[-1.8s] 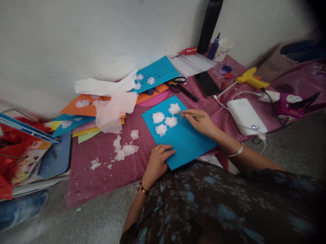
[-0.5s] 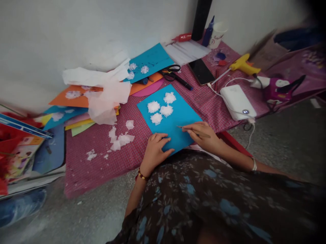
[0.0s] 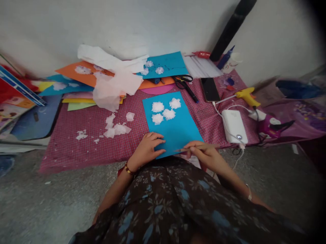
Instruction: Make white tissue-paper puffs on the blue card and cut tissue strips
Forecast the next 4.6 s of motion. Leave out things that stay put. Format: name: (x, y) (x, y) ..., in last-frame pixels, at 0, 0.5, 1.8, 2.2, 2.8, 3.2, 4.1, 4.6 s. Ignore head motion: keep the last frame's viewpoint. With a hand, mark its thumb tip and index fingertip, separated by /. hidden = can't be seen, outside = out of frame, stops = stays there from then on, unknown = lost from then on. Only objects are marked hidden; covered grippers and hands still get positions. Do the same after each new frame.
thin wooden pencil-like stick: (194, 148) (178, 129) (195, 117) (192, 119) (195, 156) (190, 127) (185, 125) (192, 129)
left hand: (165, 151)/(166, 143) (164, 146)/(166, 143) (162, 146)/(165, 143) stops
right hand: (189, 148)/(187, 157) (175, 128)/(170, 127) (190, 115)/(184, 115) (188, 117)/(183, 117) (187, 153)/(182, 158) (185, 126)/(180, 125) (182, 125)/(175, 124) (188, 128)/(182, 127)

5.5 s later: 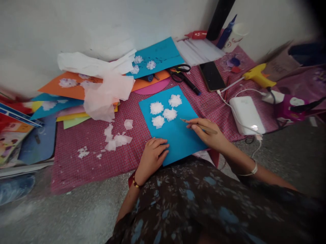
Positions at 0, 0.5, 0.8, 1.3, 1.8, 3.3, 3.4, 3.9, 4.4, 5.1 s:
thin wooden pencil-like stick: (199, 126) (193, 114) (201, 135) (213, 119) (209, 133) (199, 140) (198, 139) (191, 147) (163, 125) (136, 104)
left hand: (168, 151)/(170, 147) (168, 151)/(170, 147) (167, 151)/(170, 147) (151, 147)/(152, 157) (186, 155)/(186, 158) (171, 145)/(170, 158) (171, 146)/(171, 159) (159, 162)/(159, 173) (112, 163)/(121, 167) (126, 154)/(132, 166)
right hand: (192, 125)/(187, 124) (187, 115)/(182, 113) (197, 136)/(190, 135) (221, 118)/(219, 123) (216, 151)/(209, 153) (198, 142)/(192, 146) (198, 139)/(192, 145) (194, 146)/(189, 151) (157, 110)/(153, 112) (165, 122)/(159, 123)

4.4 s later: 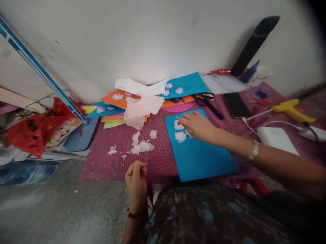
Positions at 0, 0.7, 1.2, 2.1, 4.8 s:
thin wooden pencil-like stick: (184, 139) (161, 118) stops
blue card with four white puffs: (200, 144) (200, 144) (200, 144) (195, 134) (196, 132)
left hand: (138, 162)/(144, 168) (150, 158)/(152, 171) (170, 148)/(172, 148) (176, 133)/(175, 141) unknown
right hand: (183, 125)/(178, 126) (189, 137)/(183, 136) (233, 154)/(226, 152) (225, 149)/(220, 148) (221, 149)/(215, 147)

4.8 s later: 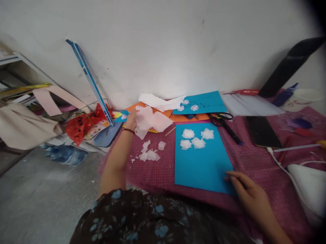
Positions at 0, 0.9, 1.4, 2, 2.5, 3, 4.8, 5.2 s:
white tissue sheet: hidden (187, 164) (186, 167) (193, 177) (194, 198) (196, 192) hidden hidden
right hand: (230, 177)/(225, 174) (189, 165)/(190, 159) (192, 165)/(192, 160) (202, 170)/(201, 170) (211, 187)/(207, 187) (215, 187)/(209, 188) outside/(314, 181) (294, 181)/(285, 178)

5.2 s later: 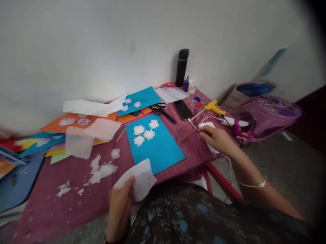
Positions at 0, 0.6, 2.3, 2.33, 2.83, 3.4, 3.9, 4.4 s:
white tissue sheet: hidden (132, 186) (121, 197) (121, 197) (118, 199) (124, 189) (129, 186) (138, 190)
black and blue utility knife: (136, 113) (136, 113) (136, 116) (136, 116) (133, 115) (167, 165) (172, 177) (170, 179)
right hand: (199, 134)/(197, 135) (181, 144)/(180, 144) (136, 119)/(138, 115) (136, 119)/(138, 115) (135, 121)/(138, 115) (169, 175)/(164, 169) (175, 180)/(176, 186) (174, 182)/(172, 188)

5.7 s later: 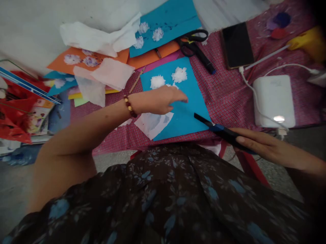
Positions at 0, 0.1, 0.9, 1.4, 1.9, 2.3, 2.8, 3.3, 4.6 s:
white tissue sheet: (154, 124) (154, 124) (155, 125) (155, 126) (153, 125) (154, 128) (154, 128) (153, 125) (162, 127)
black and blue utility knife: (226, 134) (230, 130) (204, 112) (198, 116) (191, 112) (193, 113) (194, 115) (193, 116) (190, 117)
left hand: (167, 84)/(170, 79) (167, 99)/(169, 91) (147, 140)/(151, 139) (153, 142)/(155, 140) (151, 139)/(150, 141) (151, 142)/(151, 140) (149, 136)/(147, 135) (165, 130)/(167, 133) (162, 121)/(161, 120)
right hand: (235, 139)/(218, 133) (237, 138)/(220, 129) (211, 118)/(204, 107) (204, 118)/(195, 111) (197, 113)/(189, 107) (198, 114)/(189, 110) (199, 114)/(190, 111) (199, 114)/(191, 111) (197, 117)/(188, 113)

